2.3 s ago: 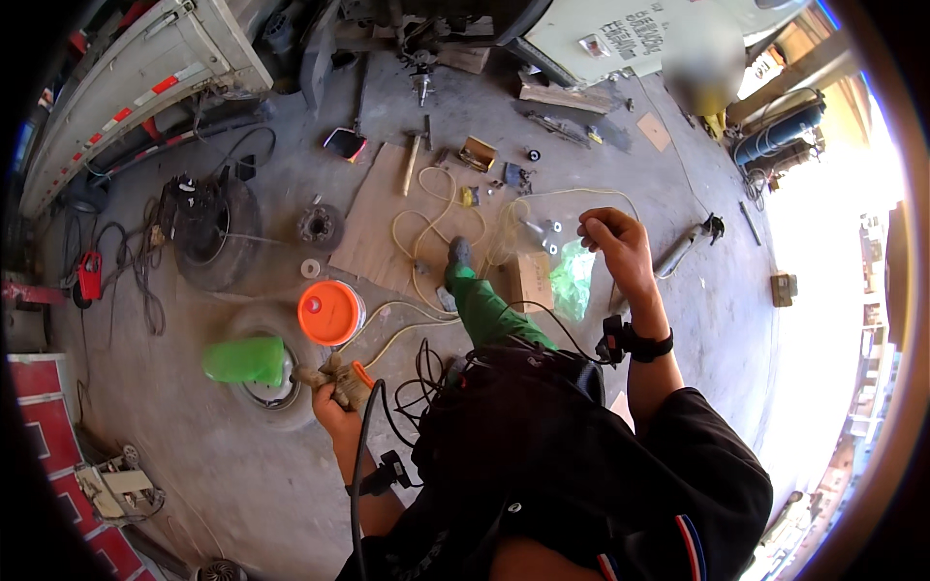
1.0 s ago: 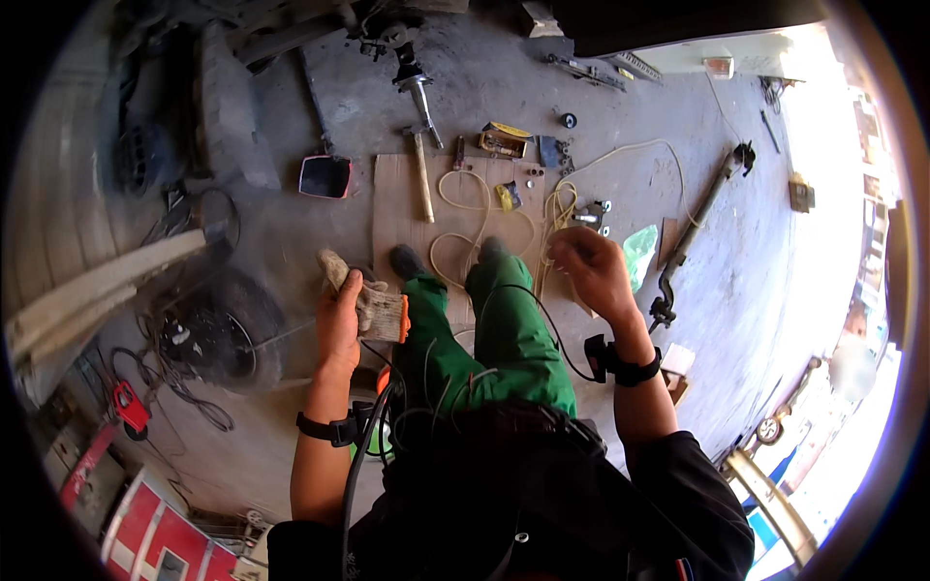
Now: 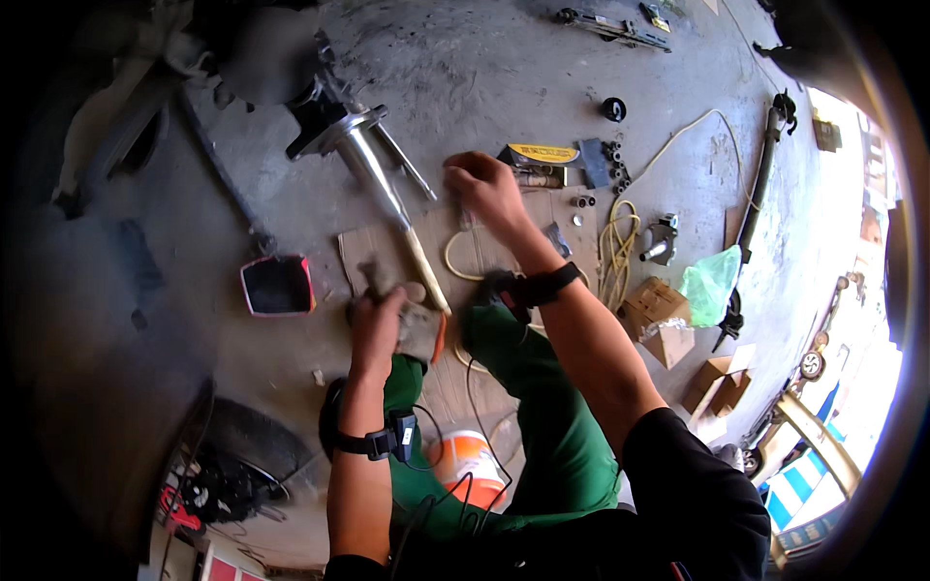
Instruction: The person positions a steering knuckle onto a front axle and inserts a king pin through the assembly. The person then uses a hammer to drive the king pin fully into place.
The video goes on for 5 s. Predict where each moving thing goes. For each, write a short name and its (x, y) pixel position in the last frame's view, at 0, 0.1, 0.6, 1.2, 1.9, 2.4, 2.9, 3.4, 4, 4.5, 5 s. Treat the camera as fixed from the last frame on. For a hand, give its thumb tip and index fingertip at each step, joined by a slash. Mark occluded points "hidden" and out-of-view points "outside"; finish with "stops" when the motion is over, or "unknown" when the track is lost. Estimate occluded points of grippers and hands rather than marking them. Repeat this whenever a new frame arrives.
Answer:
grey work gloves with orange cuff: (413, 322) (413, 305) (417, 222) hidden hidden (432, 207) (395, 204) (387, 210) (395, 201) stops
long steel extension bar: (405, 164) (405, 164) hidden hidden (410, 161) (441, 104) (331, 73) (246, 85) (290, 256) (200, 141) (213, 107)
left hand: (401, 290)/(404, 285) (413, 284)/(403, 277) (408, 231)/(402, 224) (401, 215)/(397, 211) (398, 238)/(394, 233) (402, 221)/(396, 215) (430, 219)/(425, 208) (421, 225)/(415, 212) stops
right hand: (451, 171)/(446, 168) (425, 157)/(424, 148) (340, 133)/(340, 117) (341, 134)/(346, 120) (421, 173)/(425, 161) (455, 125)/(460, 132) outside (221, 9)/(242, 28) unknown

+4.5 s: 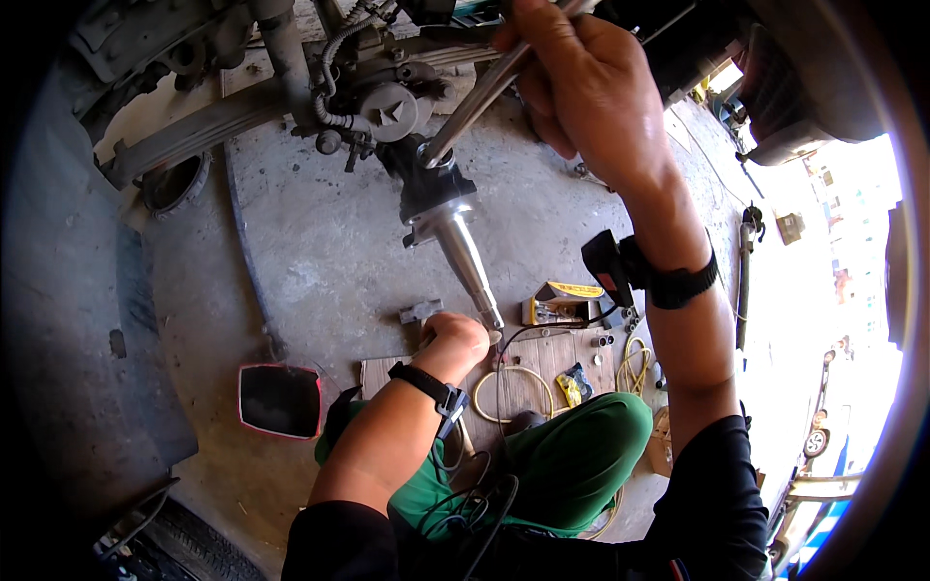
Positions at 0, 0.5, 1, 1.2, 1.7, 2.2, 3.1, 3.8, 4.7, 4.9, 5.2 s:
grey work gloves with orange cuff: (427, 336) (427, 335) (426, 334) (424, 333) (462, 323) (464, 318) (458, 303) stops
long steel extension bar: (494, 80) (447, 88) (443, 103) (447, 105) (432, 124) (442, 136) (580, 144) (536, 289) (477, 323) (484, 333) (493, 329)
yellow and black parts box: (564, 305) (564, 305) (564, 305) (564, 305) (564, 305) (564, 305) (564, 305) (564, 305) (577, 316) (584, 314) (626, 298)
left hand: (461, 356)/(455, 344) (461, 353)/(455, 342) (461, 353)/(454, 343) (459, 352)/(453, 341) (454, 348)/(445, 338) (447, 341)/(438, 341) (438, 243)/(431, 234) (422, 279)/(415, 283) (415, 275)/(407, 290) (419, 273)/(412, 289) (453, 278)/(451, 294)
right hand: outside/(513, 64) (430, 43)/(470, 80) (419, 24)/(448, 59) outside/(430, 33) outside outside/(464, 12) (730, 91)/(703, 126) (582, 244)/(572, 260) (492, 341)/(504, 346) (499, 354)/(511, 354) (511, 339)/(512, 346)

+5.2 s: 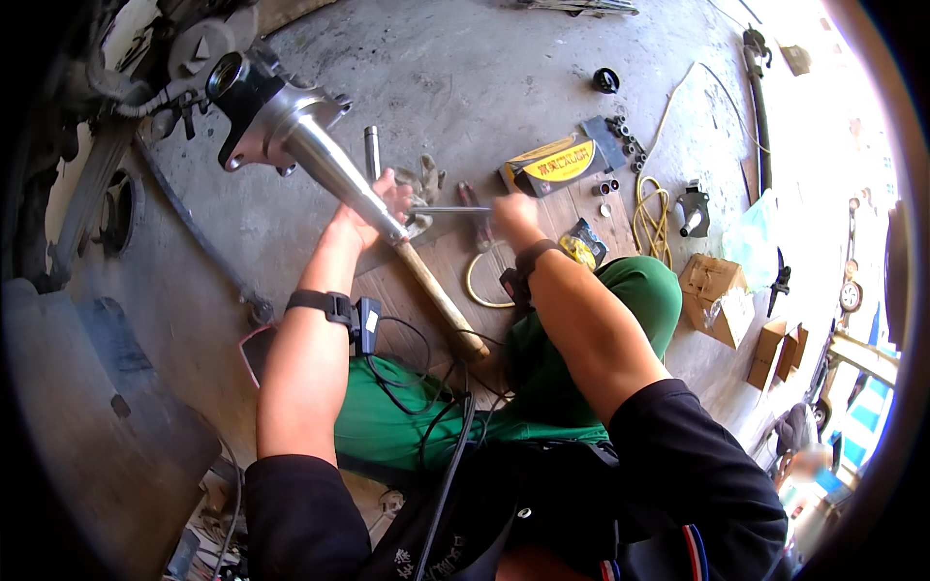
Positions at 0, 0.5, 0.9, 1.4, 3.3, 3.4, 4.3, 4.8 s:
long steel extension bar: (456, 211) (494, 180) stops
steel king pin: (373, 157) (437, 125) (465, 74) (442, 74) (95, 109) (77, 132) (138, 72) (161, 62)
left hand: (392, 169)/(397, 186) (472, 160)/(474, 171) (491, 145)/(489, 136) (465, 163)/(432, 126) (47, 134)/(53, 104) unknown
right hand: (493, 209)/(498, 217) (435, 136)/(438, 142) (476, 73)/(430, 80) (447, 62)/(405, 68) (444, 44)/(435, 60) (435, 52)/(427, 67) (411, 75)/(411, 87) (415, 75)/(410, 82)

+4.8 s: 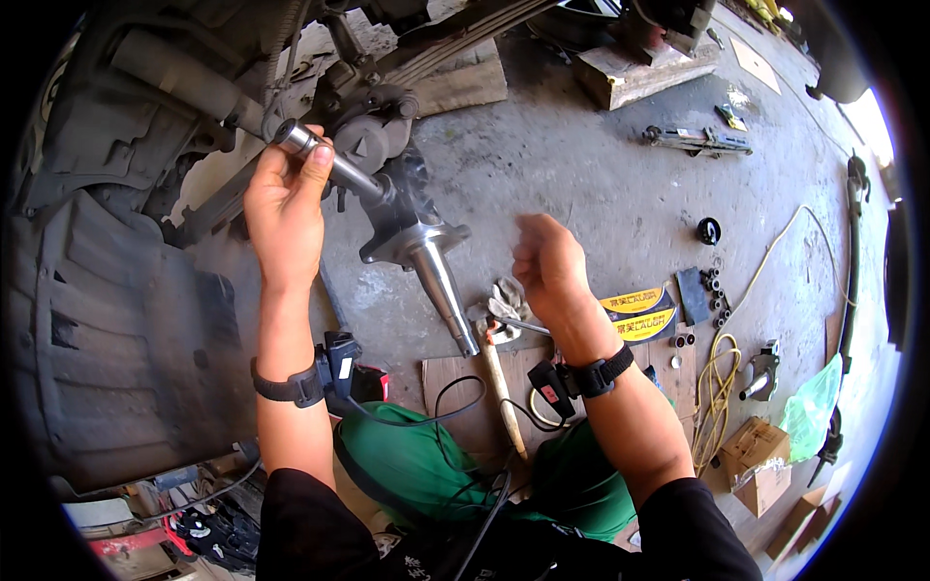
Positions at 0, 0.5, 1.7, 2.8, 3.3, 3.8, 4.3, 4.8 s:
steel king pin: (331, 163) (333, 165) (348, 169) (358, 174) (348, 170) (364, 177) (367, 188) (360, 180)
left hand: (323, 147)/(318, 131) (328, 154)/(324, 132) (368, 166)/(342, 137) (377, 175)/(355, 148) (377, 173)/(354, 151) (379, 175)/(351, 154) (371, 167)/(345, 149) (378, 177)/(342, 156)
right hand: (528, 221)/(522, 225) (527, 216)/(519, 220) (311, 151)/(321, 139) (334, 160)/(328, 148) (312, 148)/(312, 131) (329, 162)/(364, 137) (323, 153)/(348, 126) (332, 158)/(348, 133)

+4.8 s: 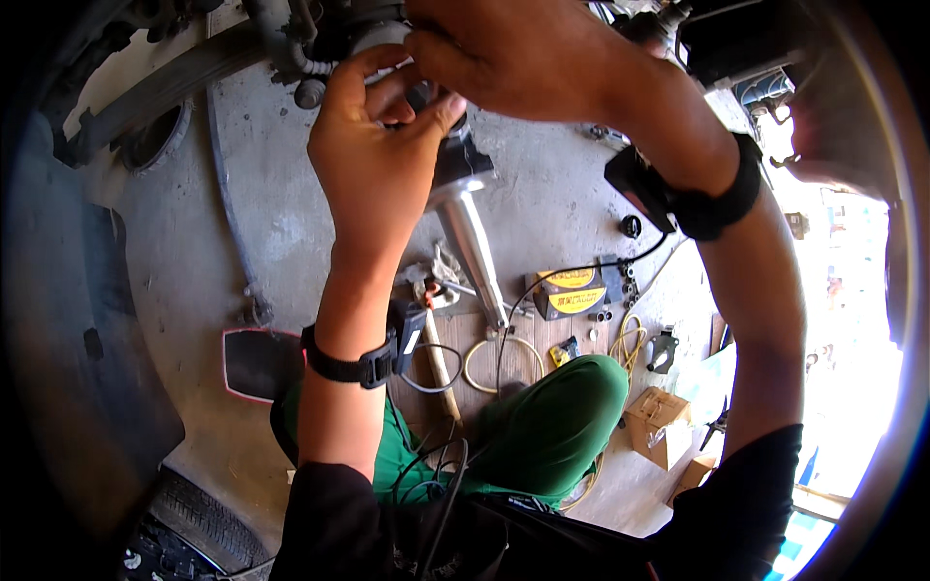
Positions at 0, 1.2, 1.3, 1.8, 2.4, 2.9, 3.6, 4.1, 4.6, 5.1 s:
steel king pin: (440, 99) (456, 94) (451, 95) (450, 96) (427, 89) (425, 79) (436, 89) (432, 85) (434, 88) (427, 75)
left hand: (452, 103)/(407, 59) (397, 314)/(390, 318) (396, 310)/(389, 316) (383, 204)/(377, 195) (445, 116)/(405, 66) (434, 89)/(398, 47) outside/(424, 64) outside/(423, 67) outside/(434, 78) (439, 89)/(423, 52)
right hand: (438, 55)/(460, 36) (475, 41)/(510, 65) (471, 38)/(509, 67) (463, 65)/(493, 77) (475, 3)/(488, 63) (569, 184)/(539, 218) (562, 196)/(535, 225) (567, 200)/(538, 231) (538, 207)/(517, 236) (428, 326)/(440, 322)

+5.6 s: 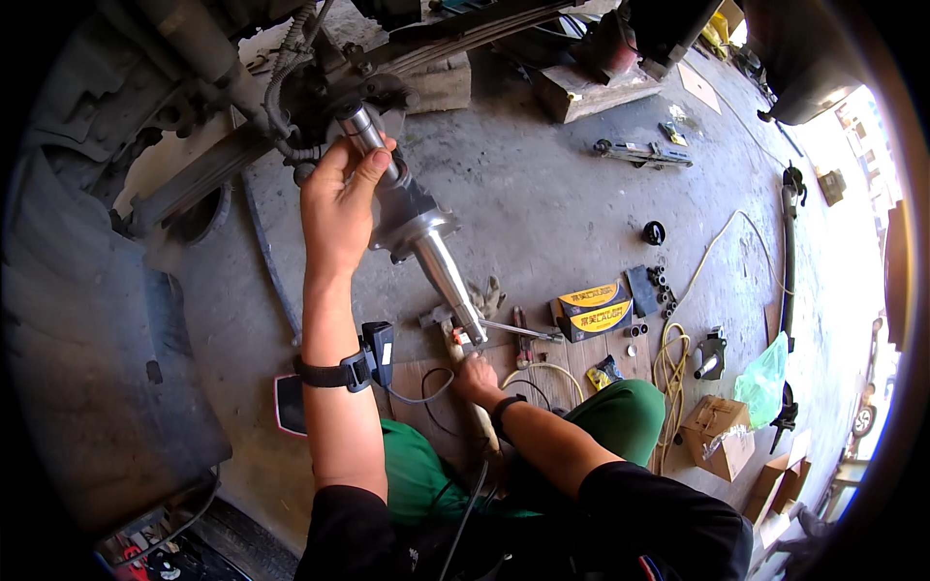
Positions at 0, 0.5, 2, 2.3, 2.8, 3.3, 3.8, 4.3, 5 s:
wooden-handled sledgehammer: (468, 378) (470, 384) (413, 40) (425, 70) (390, 53) (390, 42) (375, 23) (446, 16) (396, 96)
right hand: (453, 376)/(472, 362) (452, 358)/(458, 363) (555, 127)/(556, 89) (561, 145)/(565, 104) (556, 98)/(549, 64) (553, 84)/(542, 50) (532, 76)/(534, 30) (538, 73)/(520, 37) (543, 139)/(537, 92)

